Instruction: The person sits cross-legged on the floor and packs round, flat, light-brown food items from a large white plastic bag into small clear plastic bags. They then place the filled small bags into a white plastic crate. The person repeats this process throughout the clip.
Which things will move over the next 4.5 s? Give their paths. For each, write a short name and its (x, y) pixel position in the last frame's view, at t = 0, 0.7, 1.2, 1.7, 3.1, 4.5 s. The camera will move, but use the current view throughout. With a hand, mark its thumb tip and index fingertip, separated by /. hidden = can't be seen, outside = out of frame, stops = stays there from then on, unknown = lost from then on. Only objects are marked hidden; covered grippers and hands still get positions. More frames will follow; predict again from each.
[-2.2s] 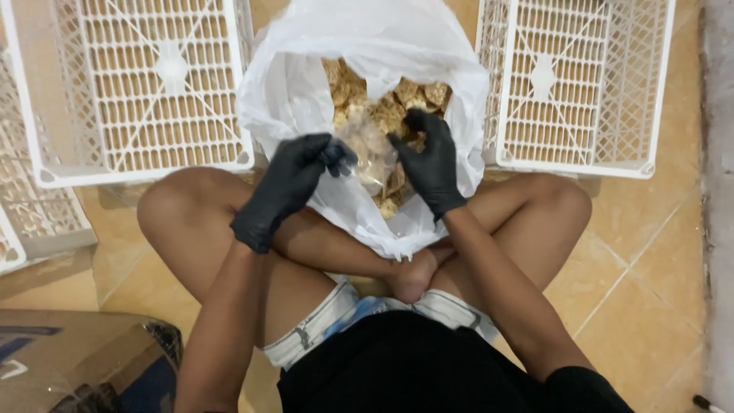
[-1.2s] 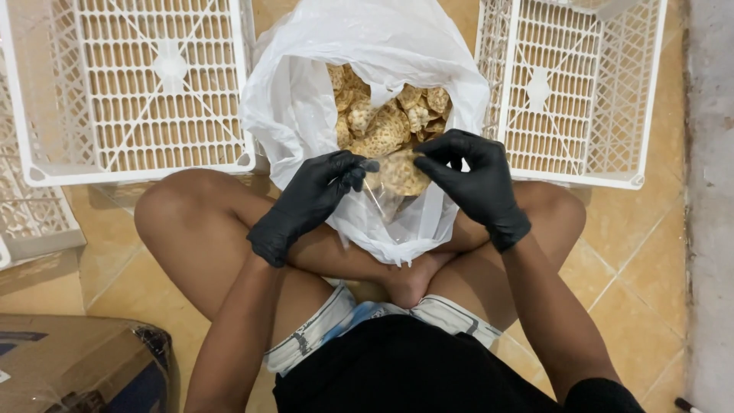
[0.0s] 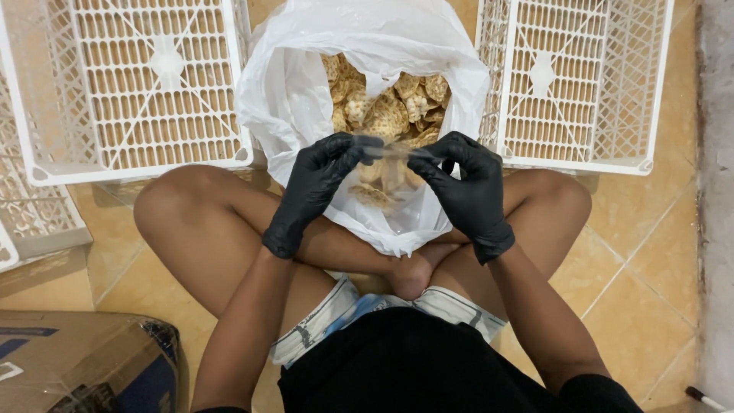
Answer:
small clear plastic bag: (388, 178) (384, 187) (374, 186) (375, 191) (393, 206) (380, 192)
left hand: (362, 145)/(371, 147) (370, 172)/(363, 171) (341, 165)/(332, 173) (359, 175)/(361, 177) (403, 189)/(395, 205) (369, 181)/(366, 188)
right hand: (404, 158)/(415, 154) (398, 180)/(414, 143) (409, 200)/(406, 173) (382, 133)/(396, 132) (403, 205)/(404, 208) (413, 126)/(420, 122)

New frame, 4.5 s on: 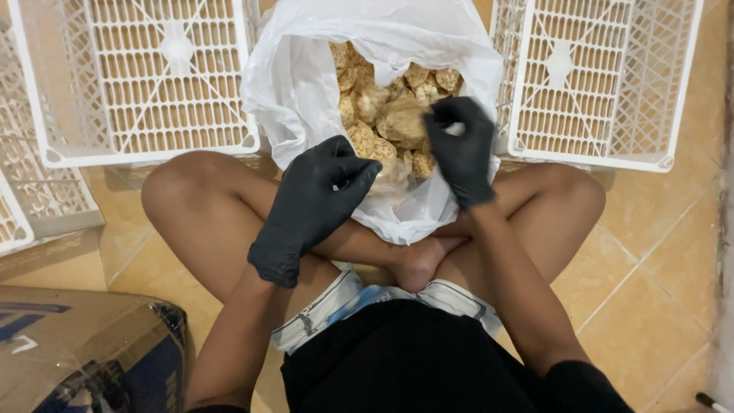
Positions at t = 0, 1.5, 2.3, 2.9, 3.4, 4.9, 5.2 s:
small clear plastic bag: (387, 181) (379, 177) (367, 177) (385, 175) (390, 181) (383, 180) (382, 184)
round light-brown chip: hidden hidden hidden (449, 137) (393, 181) hidden hidden
left hand: (376, 170)/(372, 176) (373, 151)/(376, 158) (359, 159)/(359, 162) (385, 147)/(381, 157) (393, 155)/(389, 168) (370, 152)/(369, 157) (370, 158)/(369, 161)
right hand: (424, 115)/(431, 111) (390, 187)/(398, 168) (403, 133)/(419, 120) (468, 142)/(489, 137) (397, 205)/(401, 209) (431, 189)/(427, 177) (434, 149)/(427, 126)

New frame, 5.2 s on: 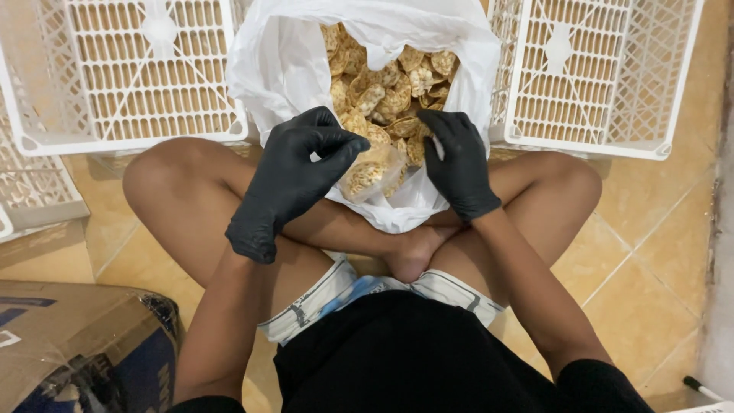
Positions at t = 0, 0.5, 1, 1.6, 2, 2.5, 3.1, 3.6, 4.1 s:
small clear plastic bag: (373, 172) (370, 163) (374, 174) (371, 167) (368, 158) (366, 159) (366, 176) (370, 172) (368, 164)
round light-brown chip: hidden (417, 125) (381, 164) hidden hidden hidden hidden hidden hidden
round light-brown chip: hidden hidden hidden hidden hidden (429, 113) (375, 160) hidden hidden
left hand: (360, 145)/(359, 148) (356, 133)/(356, 138) (373, 140)/(369, 152) (369, 139)/(364, 146) (358, 129)/(355, 136) (362, 132)/(359, 139) (375, 141)/(373, 150) (372, 139)/(368, 148) (361, 135)/(358, 140)
right hand: (427, 136)/(419, 112) (430, 124)/(433, 118) (404, 157)/(402, 159) (419, 139)/(412, 136) (435, 132)/(431, 109) (454, 112)/(455, 106) (384, 164)/(385, 169) (390, 156)/(384, 151) (434, 128)/(428, 107)

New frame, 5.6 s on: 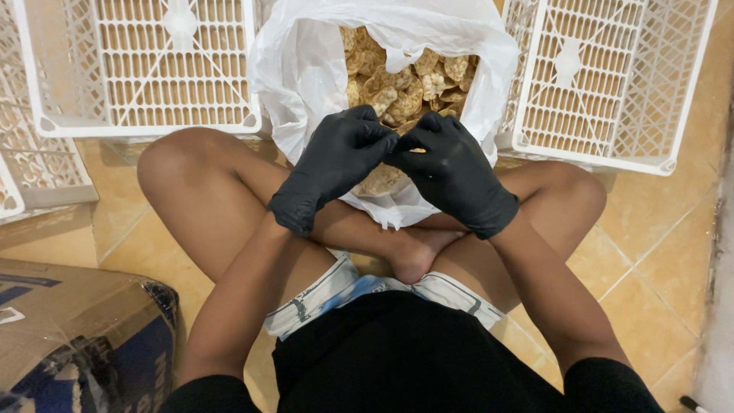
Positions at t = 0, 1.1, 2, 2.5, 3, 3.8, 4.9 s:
left hand: (395, 142)/(391, 154) (376, 136)/(375, 142) (387, 134)/(375, 149) (385, 150)/(376, 153) (386, 151)/(375, 154) stops
right hand: (394, 155)/(393, 159) (428, 126)/(430, 121) (396, 149)/(401, 156) (398, 162)/(404, 165) (406, 167)/(415, 165) (393, 175)/(410, 174) (398, 161)/(401, 163)

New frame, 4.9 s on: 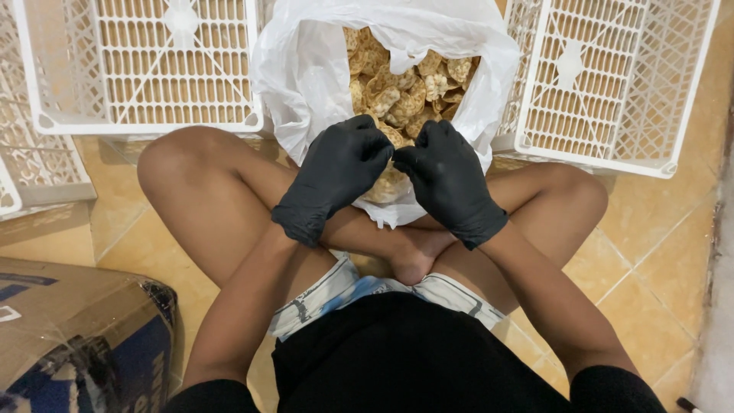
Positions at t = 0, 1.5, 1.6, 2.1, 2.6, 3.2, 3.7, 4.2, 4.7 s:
small clear plastic bag: (388, 180) (401, 144) (400, 143) (396, 145) (408, 137) (380, 108) outside outside outside
left hand: (392, 154)/(380, 157) (407, 174)/(404, 129) (404, 167)/(400, 131) (412, 171)/(400, 123) (410, 171)/(402, 125) (361, 136)/(352, 67) outside outside outside
right hand: (400, 161)/(403, 163) (404, 156)/(427, 113) (403, 151)/(418, 118) (427, 115)/(428, 109) (455, 98)/(447, 106) (368, 127)/(390, 68) outside outside outside

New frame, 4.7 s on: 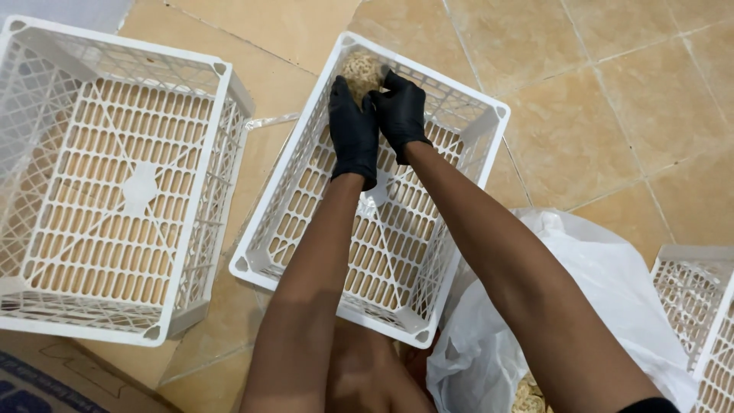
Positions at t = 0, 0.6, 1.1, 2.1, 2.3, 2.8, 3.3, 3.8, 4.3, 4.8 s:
small clear plastic bag: (362, 73) (51, 152) stops
large white plastic bag of chips: (550, 338) (550, 338) (550, 338) (550, 338) (354, 292) (350, 255) (339, 288) (341, 303) (332, 317) (306, 405)
left hand: (364, 94)/(340, 76) (353, 141)/(335, 113) (293, 261)/(274, 255) (195, 293)/(173, 293) (196, 341)/(175, 369) (306, 407)/(311, 383) (286, 387)/(282, 382) (292, 396)/(288, 394) (285, 399)/(288, 387) outside
right hand: (371, 92)/(373, 76) (387, 166)/(389, 138) (385, 400)/(386, 363) outside/(308, 386) outside/(349, 412) (447, 404)/(460, 412) (455, 386)/(459, 389) (473, 386)/(469, 383) outside outside

